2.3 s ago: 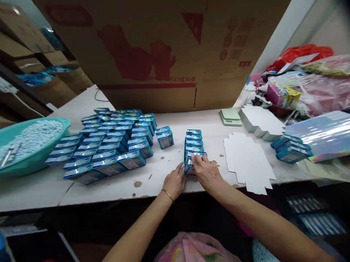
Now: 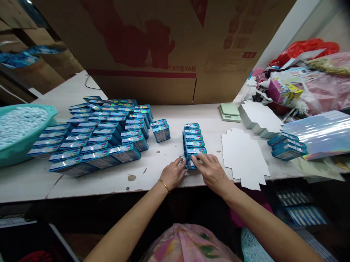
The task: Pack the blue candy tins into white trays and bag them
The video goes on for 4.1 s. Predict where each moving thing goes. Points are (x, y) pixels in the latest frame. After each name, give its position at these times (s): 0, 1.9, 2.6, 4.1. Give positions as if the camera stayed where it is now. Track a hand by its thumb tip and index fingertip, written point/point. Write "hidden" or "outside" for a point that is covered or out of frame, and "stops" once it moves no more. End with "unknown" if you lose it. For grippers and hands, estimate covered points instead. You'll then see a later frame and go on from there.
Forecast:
tray filled with six blue candy tins: (194, 146) (190, 147) (191, 149) (203, 159)
left hand: (186, 170)/(188, 162) (183, 147)/(183, 143) unknown
right hand: (204, 167)/(193, 157) (196, 150)/(200, 141) (190, 144)/(194, 131) outside/(344, 118)

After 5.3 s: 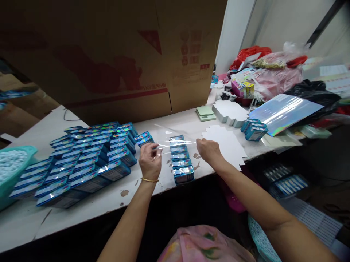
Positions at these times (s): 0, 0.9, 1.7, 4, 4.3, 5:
tray filled with six blue candy tins: (180, 159) (180, 159) (180, 159) (177, 182) (175, 170) (173, 158)
clear plastic bag: (175, 138) (169, 122) (174, 142) (177, 177) (175, 170) (174, 159)
left hand: (162, 148)/(160, 145) (166, 136)/(166, 136) (167, 152)/(160, 148) unknown
right hand: (199, 145)/(198, 147) (185, 130)/(185, 131) (188, 150)/(188, 147) (197, 199)/(200, 204) (191, 184)/(193, 192) (178, 192)/(170, 189)

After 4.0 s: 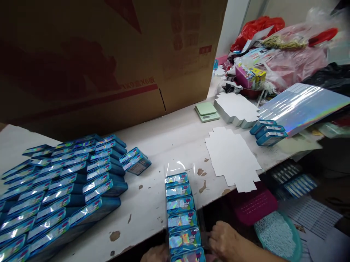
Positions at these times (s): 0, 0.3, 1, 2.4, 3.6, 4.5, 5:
tray filled with six blue candy tins: (182, 217) (178, 201) (174, 184) (169, 193) (168, 190) (164, 133) (160, 127)
clear plastic bag: (182, 207) (178, 197) (176, 180) (171, 189) (169, 189) (164, 133) (160, 127)
right hand: (210, 244)/(215, 251) (201, 222)/(204, 231) (185, 241)/(175, 234) (198, 167)/(199, 171) (194, 179)/(193, 177) (186, 115)/(188, 117) (218, 161)/(213, 144)

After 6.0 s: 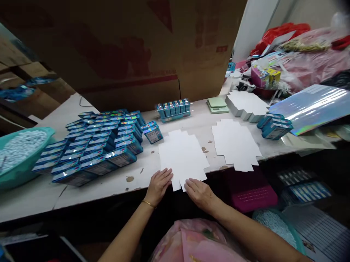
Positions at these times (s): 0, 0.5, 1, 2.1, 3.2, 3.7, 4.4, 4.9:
white foldable cardboard tray: (183, 158) (187, 156) (189, 155) (186, 156) (182, 150) (183, 153) (183, 180) (179, 192)
left hand: (169, 182)/(174, 174) (176, 175)/(178, 176) (180, 175)/(179, 177) (195, 173)/(192, 176) (192, 178)/(193, 178) (191, 183)/(190, 184) (165, 158)/(165, 151) (162, 164)/(167, 156)
right hand: (188, 189)/(184, 186) (187, 192)/(182, 186) (208, 178)/(201, 176) (205, 183)/(195, 176) (200, 173)/(193, 167) (198, 174)/(195, 163) (195, 163)/(191, 158) (187, 164)/(181, 166)

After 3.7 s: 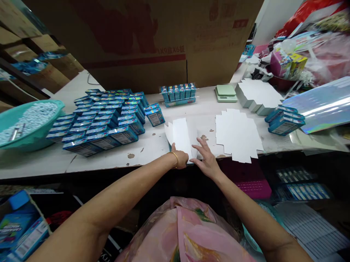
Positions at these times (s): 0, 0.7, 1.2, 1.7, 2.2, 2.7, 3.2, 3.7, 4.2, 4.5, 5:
white foldable cardboard tray: (182, 138) (179, 163) (172, 172) (167, 175) (169, 176) (168, 177) (167, 179) (169, 177) (169, 145) (170, 145) (164, 147)
left hand: (186, 167)/(185, 168) (164, 142)/(165, 135) (160, 147)/(166, 140) (160, 149)/(163, 147) (166, 148)/(166, 151) (165, 152)/(165, 147) (164, 141)/(165, 148) (166, 153)/(165, 146) (168, 159)/(172, 149) (168, 157)/(165, 156) (157, 134)/(156, 131)
right hand: (193, 159)/(192, 148) (192, 149)/(190, 145) (185, 149)/(178, 151) (177, 152)/(171, 153) (176, 150)/(172, 149) (175, 151)/(175, 142) (169, 146)/(172, 149) (171, 150)/(169, 148) (188, 138)/(191, 136) (179, 157)/(179, 155) (174, 139)/(173, 127)

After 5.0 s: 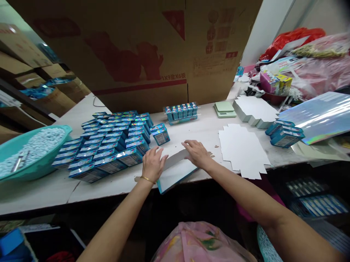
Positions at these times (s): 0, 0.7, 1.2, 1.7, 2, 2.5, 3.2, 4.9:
pair of blue candy tins: (160, 134) (160, 134) (160, 134) (160, 134) (160, 134) (165, 139) (171, 144) (171, 144)
bunch of four blue candy tins: (137, 139) (137, 139) (137, 139) (137, 139) (137, 139) (137, 139) (137, 139) (143, 172)
left hand: (166, 155)/(165, 151) (167, 171)/(166, 169) (165, 171)/(166, 165) (175, 169)/(173, 161) (169, 162)/(162, 154) (169, 173)/(168, 163) (130, 168)/(116, 163) unknown
right hand: (184, 159)/(181, 147) (188, 161)/(183, 159) (193, 152)/(191, 148) (189, 164)/(188, 153) (169, 149)/(165, 130) (166, 145)/(160, 126) (133, 157)/(134, 134) (149, 151)/(146, 147)

